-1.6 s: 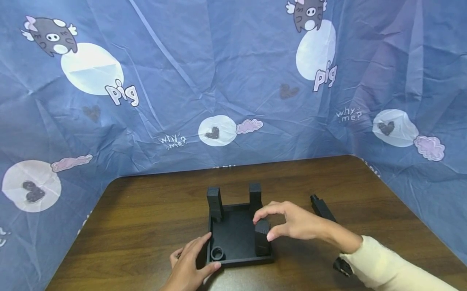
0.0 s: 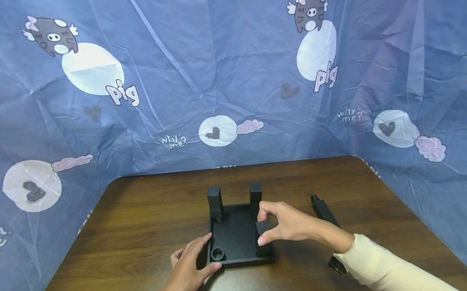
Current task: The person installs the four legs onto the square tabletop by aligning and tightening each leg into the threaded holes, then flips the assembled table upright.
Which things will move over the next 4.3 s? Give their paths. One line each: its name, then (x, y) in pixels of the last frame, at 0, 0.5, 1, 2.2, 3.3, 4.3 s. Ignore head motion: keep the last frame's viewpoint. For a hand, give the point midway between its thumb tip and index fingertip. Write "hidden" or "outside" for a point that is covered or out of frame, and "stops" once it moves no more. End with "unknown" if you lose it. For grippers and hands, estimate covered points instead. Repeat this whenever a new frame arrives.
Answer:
black table leg: (325, 213) (325, 213) (325, 213) (325, 213) (324, 215) (317, 207)
right hand: (257, 228) (258, 227) (258, 228) (297, 213) (321, 225) (309, 200)

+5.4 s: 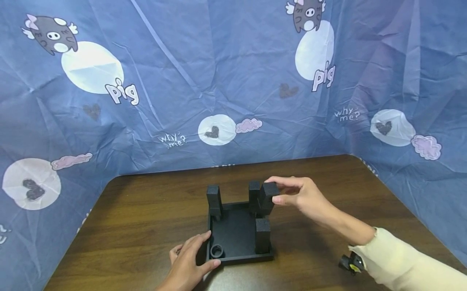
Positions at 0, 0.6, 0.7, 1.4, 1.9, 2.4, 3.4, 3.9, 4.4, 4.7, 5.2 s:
black table leg: (267, 200) (230, 218) (225, 222) (214, 238) (213, 241) (212, 240) (215, 242) (208, 243) (210, 243) stops
right hand: (264, 189) (229, 206) (223, 209) (208, 223) (208, 228) (205, 228) (204, 232) (203, 225) (203, 229) stops

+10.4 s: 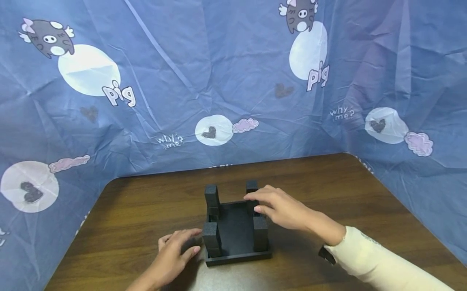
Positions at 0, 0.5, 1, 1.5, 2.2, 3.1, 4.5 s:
black square tabletop: (236, 231) (236, 231) (236, 231) (235, 231) (236, 232) (237, 226) (236, 207)
black table leg: (260, 234) (260, 234) (260, 234) (260, 234) (262, 237) (270, 225) (259, 166)
black table leg: (212, 240) (212, 240) (212, 240) (212, 240) (212, 243) (211, 231) (201, 177)
left hand: (201, 235) (202, 224) (200, 229) (206, 225) (206, 222) (200, 219) (197, 219)
right hand: (245, 200) (261, 212) (268, 222) (258, 213) (260, 213) (276, 205) (272, 205)

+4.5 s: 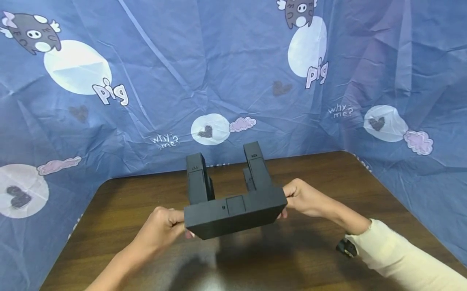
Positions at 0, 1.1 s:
left hand: (194, 222) (198, 211)

